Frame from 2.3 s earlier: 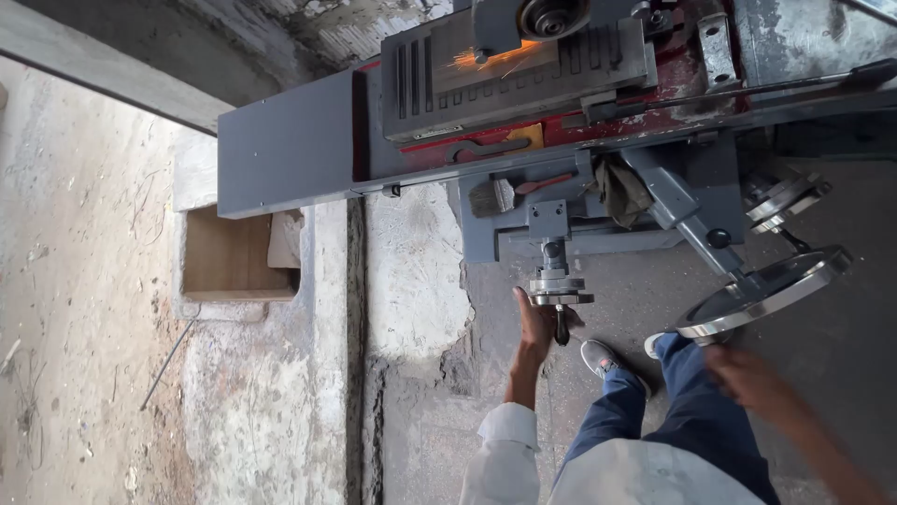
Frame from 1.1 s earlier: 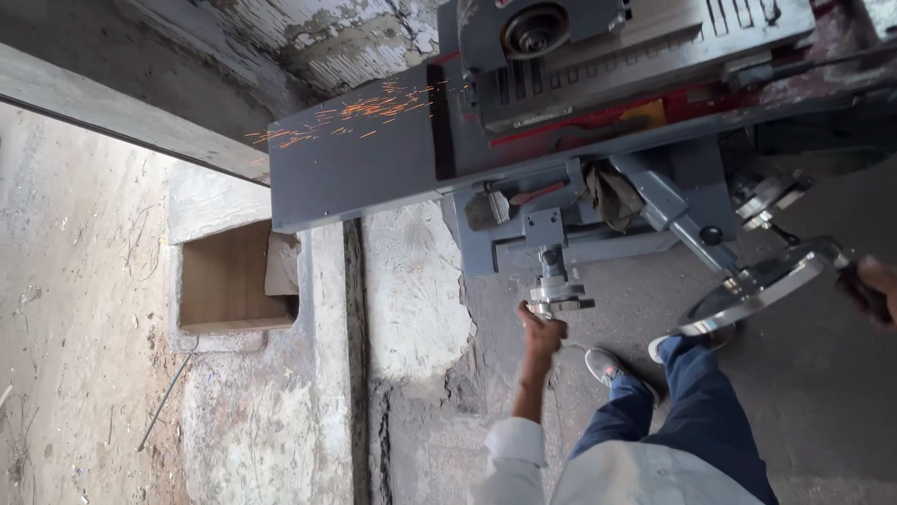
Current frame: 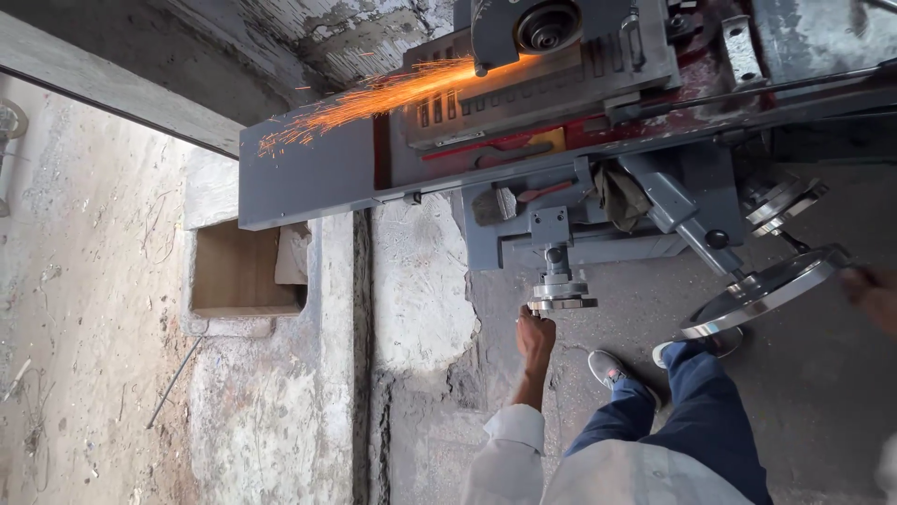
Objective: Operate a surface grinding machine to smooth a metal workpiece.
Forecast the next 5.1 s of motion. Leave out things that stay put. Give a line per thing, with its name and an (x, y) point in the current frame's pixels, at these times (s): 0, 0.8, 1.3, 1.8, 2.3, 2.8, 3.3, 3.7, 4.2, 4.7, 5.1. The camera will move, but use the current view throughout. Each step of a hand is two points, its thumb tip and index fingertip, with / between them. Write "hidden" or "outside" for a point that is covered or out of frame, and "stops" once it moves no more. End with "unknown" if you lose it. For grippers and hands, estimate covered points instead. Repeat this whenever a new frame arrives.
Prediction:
left hand: (542, 320)/(533, 309) (558, 318)/(520, 302) (599, 297)/(533, 311) (597, 297)/(576, 296) (597, 290)/(559, 306) (585, 292)/(578, 303) (546, 301)/(580, 310) (553, 303)/(587, 315) (554, 303)/(588, 313) (508, 299)/(547, 313) (559, 323)/(510, 308)
right hand: (832, 279)/(827, 293) (771, 287)/(770, 278) (760, 304)/(755, 294) (855, 274)/(849, 297) (835, 273)/(831, 274) (814, 283)/(824, 296) (742, 350)/(747, 373) (700, 351)/(714, 350) (701, 348)/(709, 364) (782, 336)/(775, 344) (842, 284)/(824, 303)

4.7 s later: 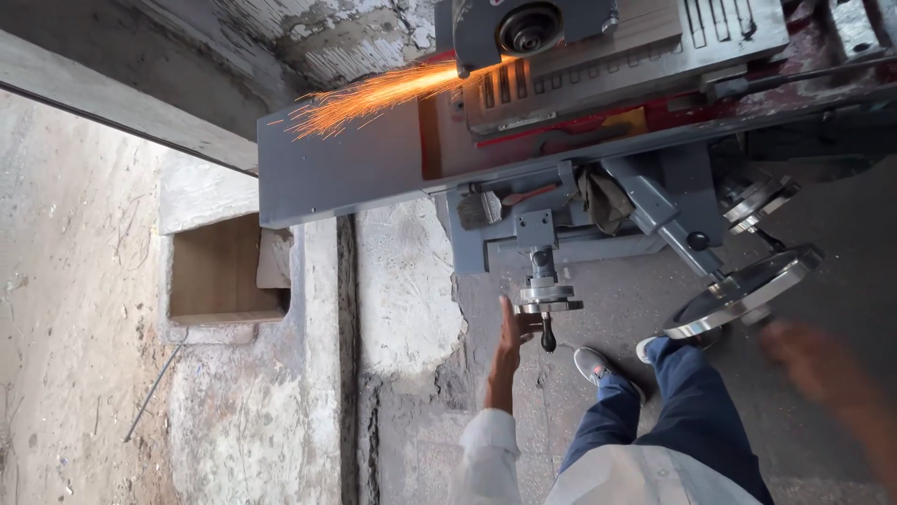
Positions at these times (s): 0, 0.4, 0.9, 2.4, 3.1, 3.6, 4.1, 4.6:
left hand: (501, 300)/(539, 314) (552, 324)/(503, 310) (554, 322)/(509, 306) (535, 319)/(531, 313) (581, 316)/(516, 313) (595, 304)/(521, 311) (572, 295)/(575, 302) (577, 300)/(579, 299)
right hand: (770, 335)/(762, 343) (825, 284)/(808, 302) (820, 294)/(823, 312) (794, 327)/(783, 350) (796, 273)/(803, 282) (794, 275)/(798, 288) (723, 344)/(722, 358) (735, 352)/(721, 358)

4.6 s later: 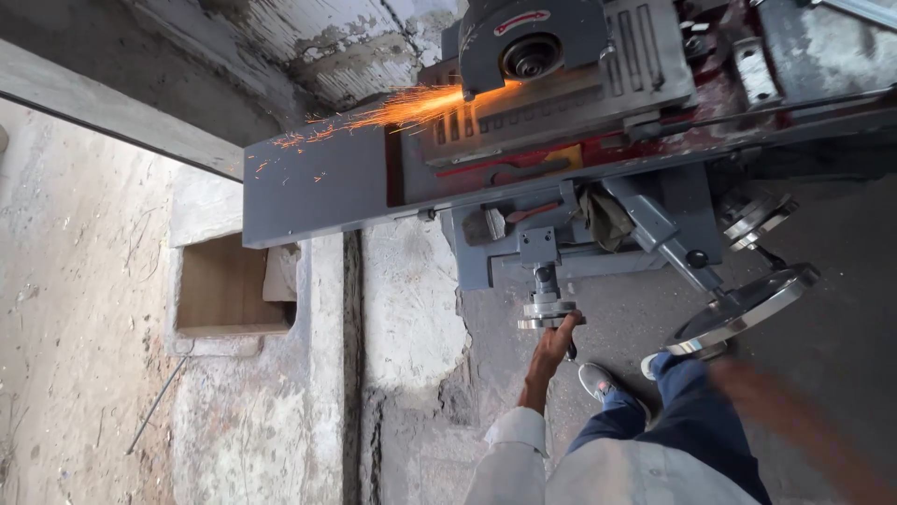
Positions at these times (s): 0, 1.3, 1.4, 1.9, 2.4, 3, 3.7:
large chrome handwheel: (741, 311) (742, 317) (749, 318) (743, 313) (750, 315) (753, 320) (755, 324)
left hand: (575, 316)/(576, 315) (556, 315)/(582, 328) (557, 315)/(586, 330) (536, 317)/(584, 330) (499, 333)/(504, 331) (555, 343)/(515, 322) (546, 347)/(545, 335)
right hand: (734, 367)/(720, 373) (817, 323)/(819, 338) (735, 384)/(731, 385) (724, 374)/(729, 395) (795, 307)/(795, 312) (707, 358)/(715, 349) (694, 372)/(695, 394)

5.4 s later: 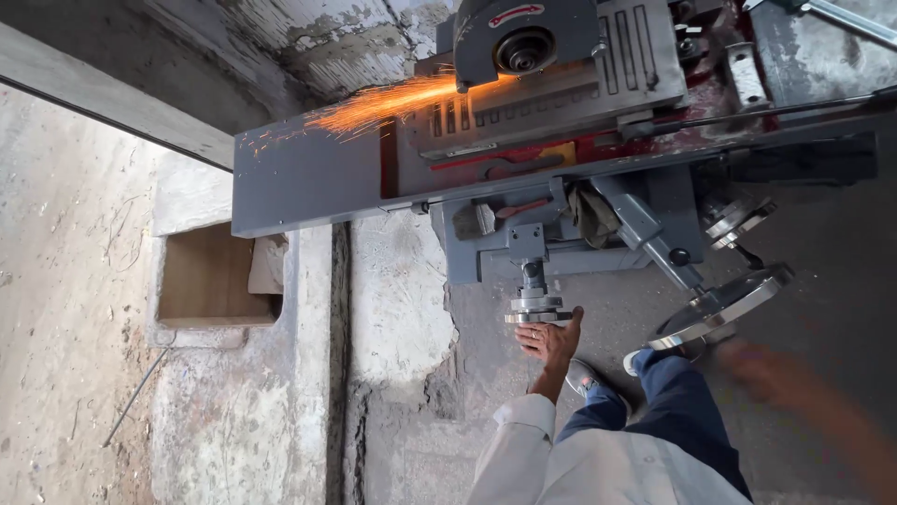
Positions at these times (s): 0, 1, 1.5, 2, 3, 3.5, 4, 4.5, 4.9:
large chrome handwheel: (720, 309) (734, 316) (741, 319) (750, 325) (744, 323) (740, 321) (734, 318) stops
left hand: (583, 311)/(521, 325) (550, 308)/(575, 322) (554, 309)/(576, 324) (529, 314)/(585, 327) (572, 340)/(518, 313) (542, 346)/(517, 311) (548, 338)/(520, 320) (530, 334)/(507, 313) (528, 325)/(534, 325)
right hand: (725, 349)/(724, 364) (694, 351)/(702, 363) (700, 350)/(710, 360) (691, 370)/(699, 401) (705, 349)/(715, 352) (799, 334)/(789, 355) (798, 321)/(796, 342) (799, 316)/(806, 339) (715, 361)/(716, 381)

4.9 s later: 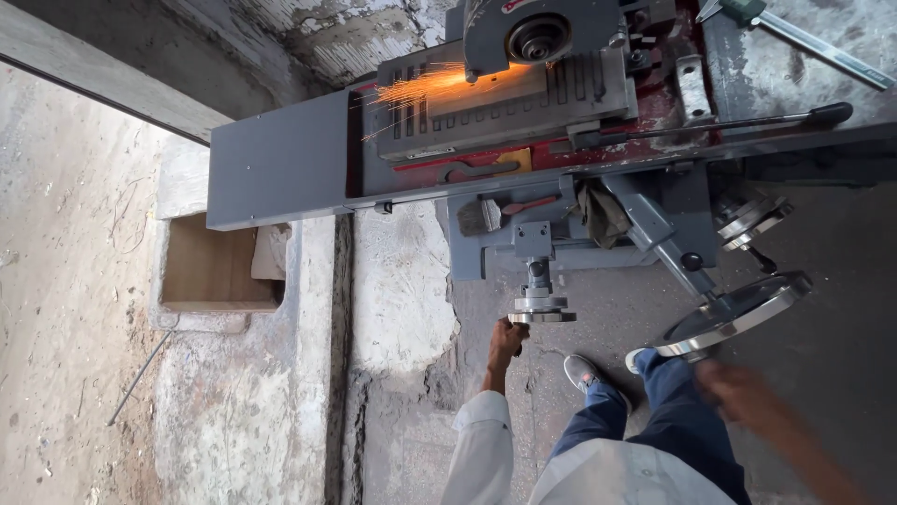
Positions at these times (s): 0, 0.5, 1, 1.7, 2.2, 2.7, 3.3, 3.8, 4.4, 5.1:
left hand: (524, 323)/(531, 323) (565, 338)/(510, 324) (570, 338)/(511, 321) (590, 320)/(532, 325) (578, 308)/(530, 327) (549, 309)/(569, 314) (542, 306)/(572, 320) (542, 311)/(569, 328) (507, 327)/(491, 317) (535, 324)/(524, 314)
right hand: (711, 362)/(713, 382) (726, 359)/(725, 373) (737, 350)/(729, 378) (762, 312)/(770, 315) (760, 309)/(764, 307) (701, 364)/(705, 389) (765, 350)/(757, 347) (790, 331)/(772, 353) (741, 321)/(752, 322) (773, 326)/(779, 348)

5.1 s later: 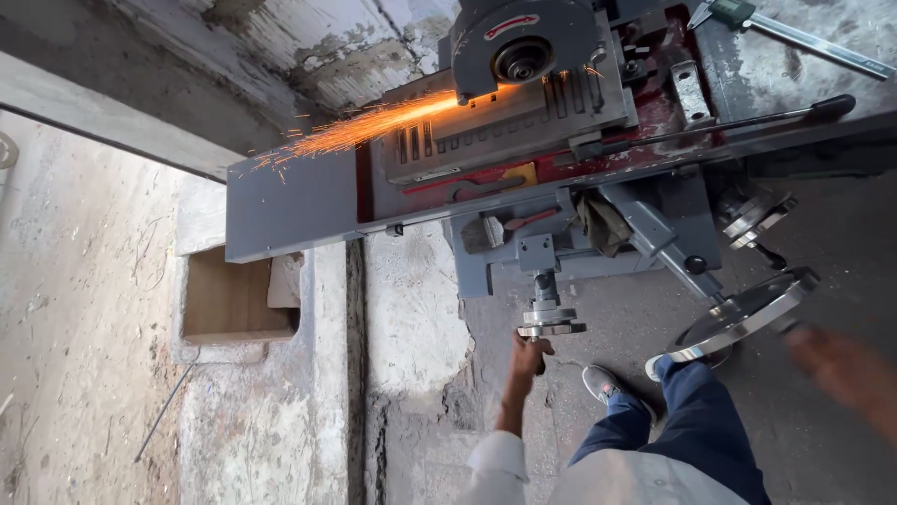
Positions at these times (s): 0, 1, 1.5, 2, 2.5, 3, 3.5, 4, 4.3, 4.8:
large chrome handwheel: (743, 316) (745, 317) (745, 324) (751, 328) (745, 326) (745, 331) (736, 325) (742, 328) (742, 337) (729, 327)
left hand: (541, 341)/(530, 331) (533, 342)/(526, 335) (533, 345)/(530, 342) (562, 356)/(528, 337) (599, 342)/(526, 345) (590, 332)/(542, 343) (579, 325)/(554, 338) (585, 328)/(568, 337) (571, 332)/(576, 338) (550, 324)/(572, 338)
right hand: (784, 335)/(792, 358) (802, 323)/(805, 335) (826, 315)/(818, 346) (730, 351)/(745, 340) (733, 345)/(746, 337) (687, 379)/(696, 407) (707, 360)/(717, 356) (709, 359)/(719, 362) (825, 332)/(817, 360) (724, 345)/(734, 334)

